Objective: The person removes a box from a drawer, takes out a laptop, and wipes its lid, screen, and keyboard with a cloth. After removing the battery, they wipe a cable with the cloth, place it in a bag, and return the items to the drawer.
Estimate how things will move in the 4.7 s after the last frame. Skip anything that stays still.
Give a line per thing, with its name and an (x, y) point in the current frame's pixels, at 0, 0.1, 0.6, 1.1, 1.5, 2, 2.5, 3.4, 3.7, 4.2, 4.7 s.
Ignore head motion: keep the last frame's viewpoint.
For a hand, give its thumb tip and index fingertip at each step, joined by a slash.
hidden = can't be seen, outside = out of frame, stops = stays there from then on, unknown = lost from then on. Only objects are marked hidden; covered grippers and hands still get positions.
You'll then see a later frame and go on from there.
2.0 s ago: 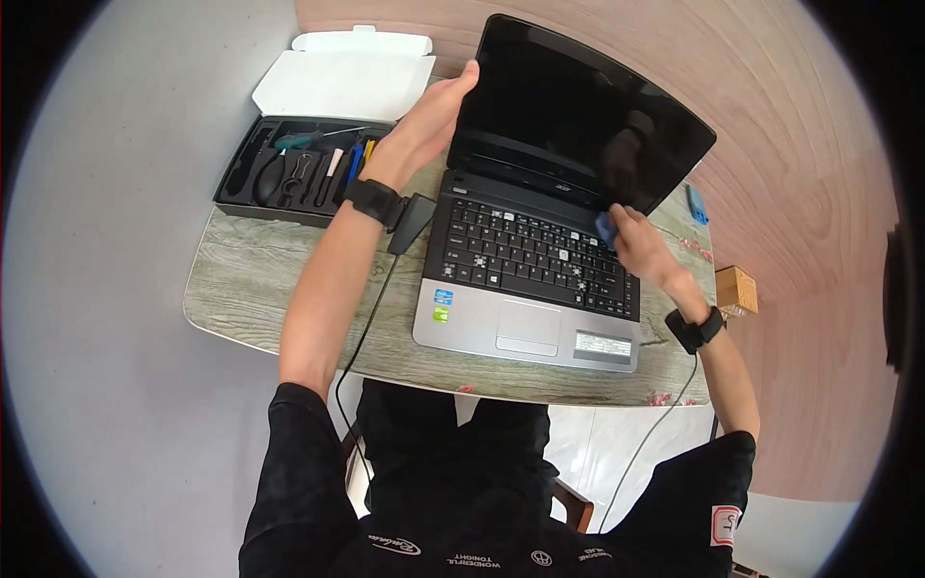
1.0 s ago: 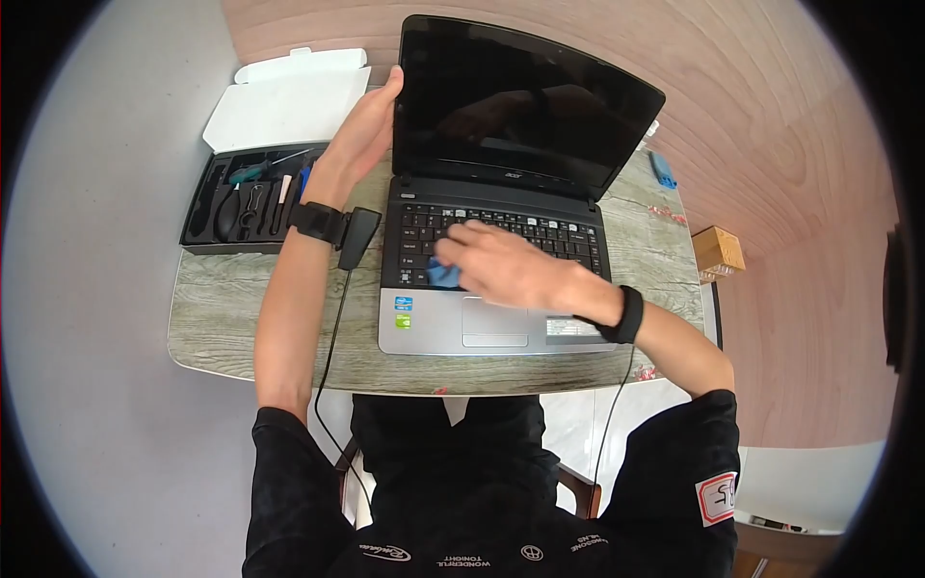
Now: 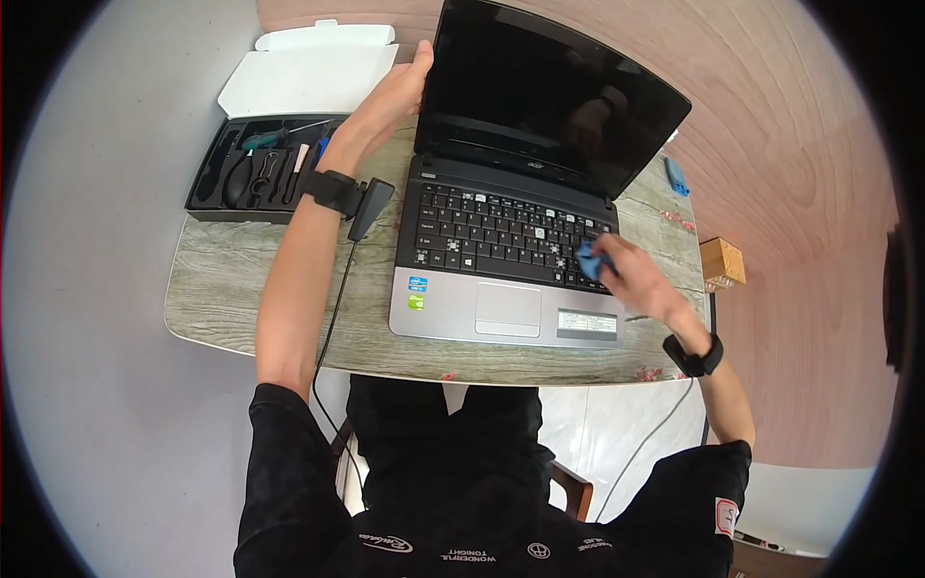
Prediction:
black Acer laptop: (520, 185) (523, 187) (525, 187) (520, 186) (530, 193) (529, 194) (535, 195) (536, 192) (537, 193) (536, 187) (528, 188)
blue cleaning cloth: (591, 260) (553, 252) (494, 278) (483, 283) (393, 316) (572, 318) (481, 327) (620, 232) (625, 241) (660, 188) (652, 192)
right hand: (607, 271)/(600, 254) (572, 260)/(563, 244) (517, 279)/(499, 265) (511, 298)/(501, 281) (414, 331)/(399, 309) (586, 332)/(581, 313) (498, 341)/(491, 321) (630, 241)/(627, 229) (633, 248)/(627, 238) (669, 202)/(667, 186) (663, 213)/(663, 199)

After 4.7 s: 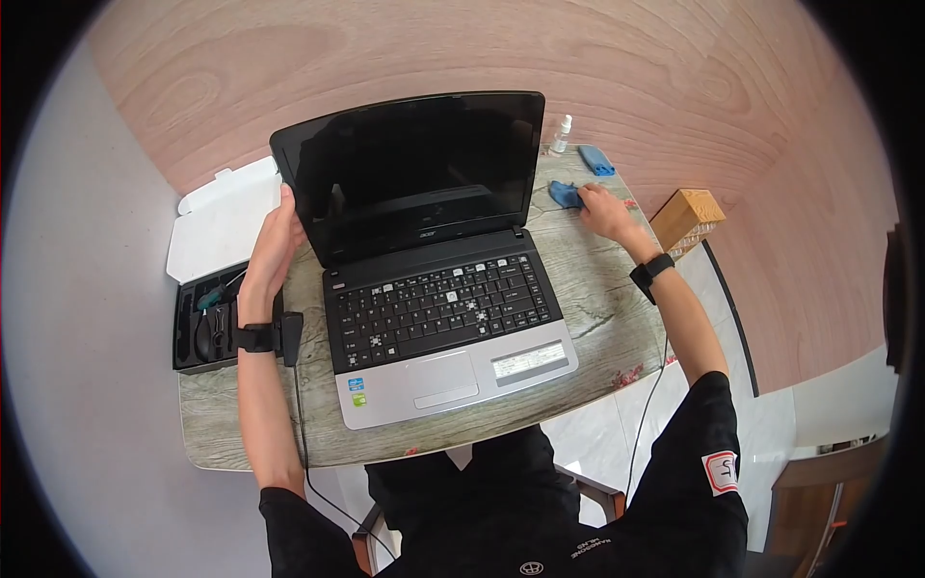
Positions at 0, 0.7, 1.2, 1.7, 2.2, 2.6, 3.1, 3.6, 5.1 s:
blue cleaning cloth: (565, 194) (570, 199) (570, 191) (569, 195) (577, 193) (574, 201) (574, 208) (591, 208) (591, 208)
left hand: (285, 189)/(315, 199) (285, 186)/(321, 197) (285, 191)/(317, 202) (285, 190)/(317, 204) (285, 187)/(321, 199) (286, 187)/(320, 200) (287, 187)/(316, 211) (273, 186)/(303, 199) (277, 129)/(313, 129)
right hand: (586, 207)/(581, 194) (574, 197)/(586, 200) (570, 186)/(580, 184) (576, 182)/(578, 185) (587, 179)/(583, 180) (578, 182)/(579, 188) (578, 202)/(599, 197) (590, 184)/(605, 175) (541, 86)/(510, 99)

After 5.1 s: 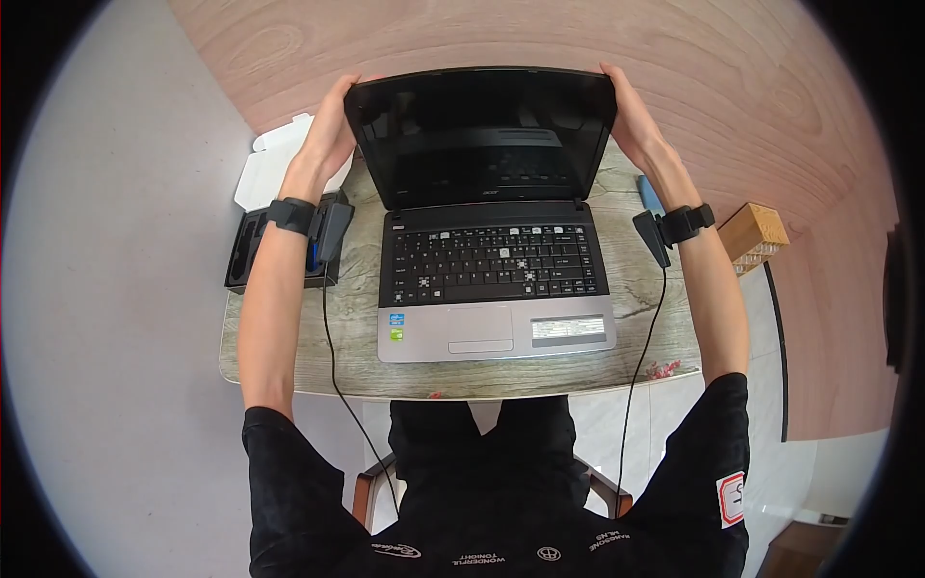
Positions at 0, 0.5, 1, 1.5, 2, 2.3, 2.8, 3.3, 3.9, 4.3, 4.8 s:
black Acer laptop: (490, 220) (493, 240) (498, 280) (496, 280) (496, 280) (496, 282) (495, 280) (492, 279) (493, 228) (472, 188) (433, 174)
left hand: (355, 76)/(389, 80) (344, 122)/(397, 121) (378, 287)/(404, 233) (407, 363)/(412, 290) (409, 360)/(408, 288) (404, 355)/(374, 290) (411, 341)/(372, 339) (409, 343)/(376, 338) (429, 327)/(410, 340) (415, 281)/(436, 318) (405, 276)/(456, 309)
right hand: (607, 63)/(579, 74) (640, 108)/(597, 101) (627, 264)/(595, 227) (589, 350)/(592, 274) (585, 352)/(604, 273) (587, 355)/(626, 286) (585, 345)/(612, 345) (597, 322)/(614, 324) (635, 201)/(639, 230) (593, 87)/(615, 118) (515, 40)/(550, 68)

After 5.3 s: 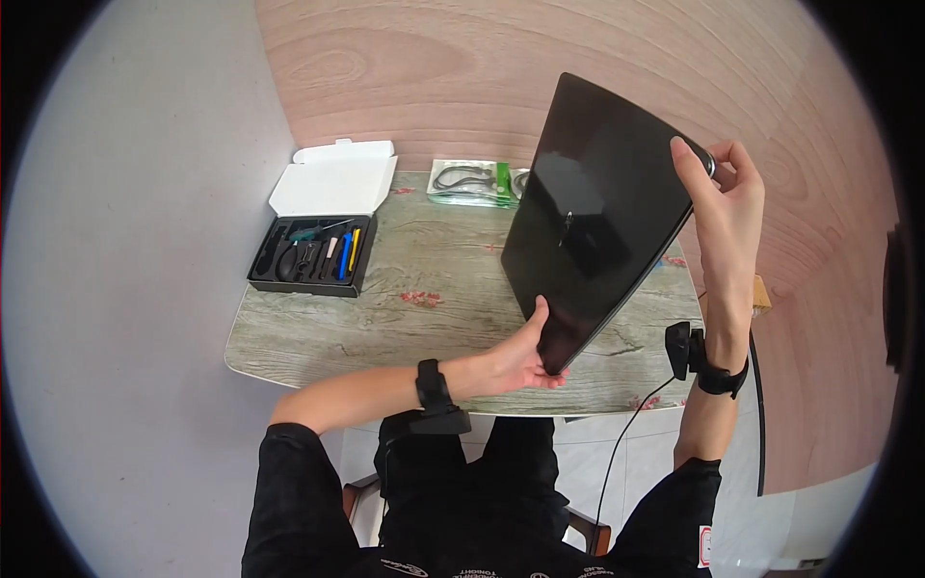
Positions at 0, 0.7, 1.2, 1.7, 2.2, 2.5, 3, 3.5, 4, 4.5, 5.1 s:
black Acer laptop: (593, 224) (611, 223) (600, 213) (584, 208) (490, 214) (482, 264) (477, 277) (470, 282) (472, 269) (506, 297) (508, 293)
black laptop battery: hidden hidden hidden hidden hidden (483, 213) (483, 218) (476, 219) (495, 204) (506, 235) (504, 240)
left hand: (541, 295)/(573, 347) (570, 290)/(589, 339) (558, 284)/(581, 335) (504, 230)/(516, 279) (384, 134)/(443, 190) (376, 213)/(410, 232) (384, 261)/(391, 262) (381, 266)/(393, 257) (380, 277)/(385, 247) (403, 291)/(417, 289) (405, 289)/(422, 297)
right hand: (680, 140)/(699, 170) (678, 151)/(699, 175) (637, 162)/(661, 142) (606, 156)/(629, 139) (451, 251)/(460, 187) (425, 298)/(416, 224) (400, 347)/(416, 255) (556, 259)/(569, 269) (574, 274)/(556, 293) (598, 275)/(593, 308) (597, 271)/(581, 294)

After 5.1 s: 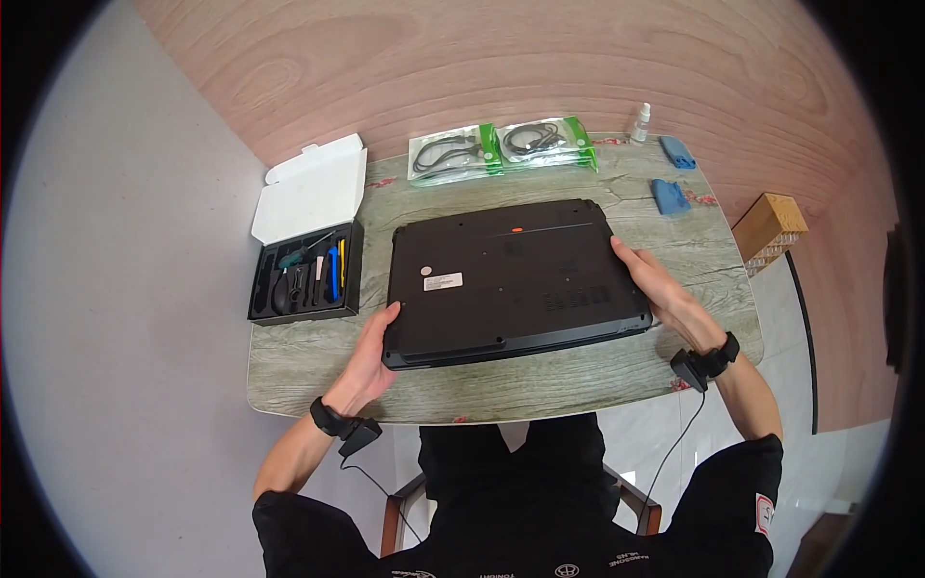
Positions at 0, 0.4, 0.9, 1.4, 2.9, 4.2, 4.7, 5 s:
left hand: (395, 304)/(417, 307) (398, 305)/(421, 306) (388, 302)/(395, 292) (404, 309)/(395, 289) (417, 322)/(395, 289) (287, 266)/(282, 256) (287, 267)/(285, 256) (275, 260)/(273, 250)
right hand: (615, 237)/(602, 263) (626, 247)/(599, 258) (641, 254)/(618, 250) (631, 264)/(618, 254) (599, 283)/(611, 257) (657, 206)/(657, 204) (639, 230)/(635, 219) (642, 234)/(638, 221)

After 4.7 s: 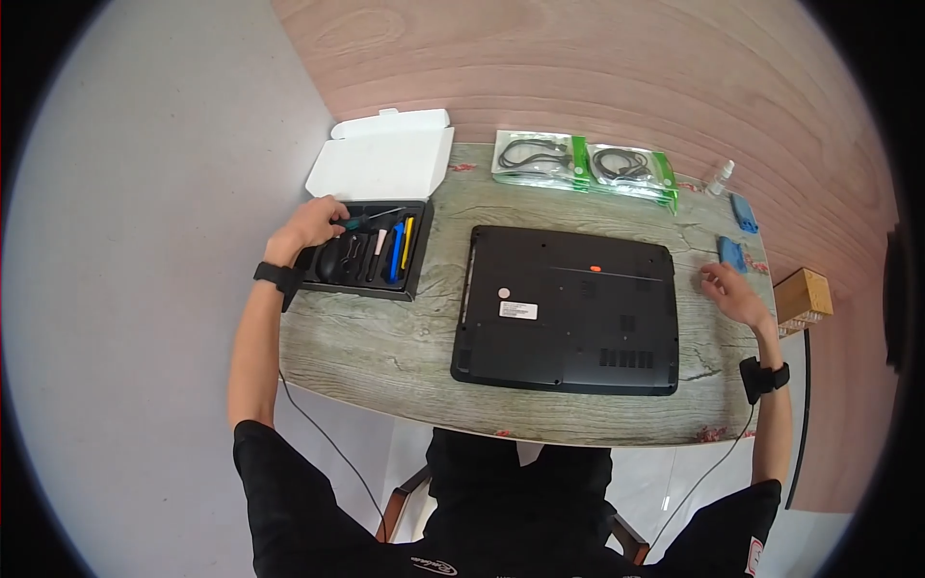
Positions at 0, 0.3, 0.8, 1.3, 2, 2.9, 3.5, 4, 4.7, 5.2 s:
green-handled screwdriver: (360, 220) (350, 212) (542, 231) (566, 242) (570, 240) (560, 244) (563, 249) (566, 252) (567, 253) (559, 252)
black laptop battery: (574, 249) (574, 249) (574, 249) (574, 249) (574, 249) (573, 249) (573, 250) (573, 249) (573, 242) (581, 223)
left hand: (340, 232)/(340, 219) (331, 222)/(331, 211) (521, 229)/(524, 219) (554, 230)/(554, 221) (577, 245)/(562, 225) (566, 249)/(548, 233) (564, 255)/(548, 240) (568, 255)/(551, 242) (569, 257)/(548, 247) (561, 254)/(543, 242)
right hand: (705, 285)/(702, 272) (707, 289)/(704, 274) (625, 221)/(615, 212) (593, 258)/(582, 236) (594, 269)/(581, 230) (596, 263)/(580, 235) (596, 258)/(579, 230) (594, 256)/(584, 229) (594, 248)/(590, 236) (594, 210)/(627, 226)

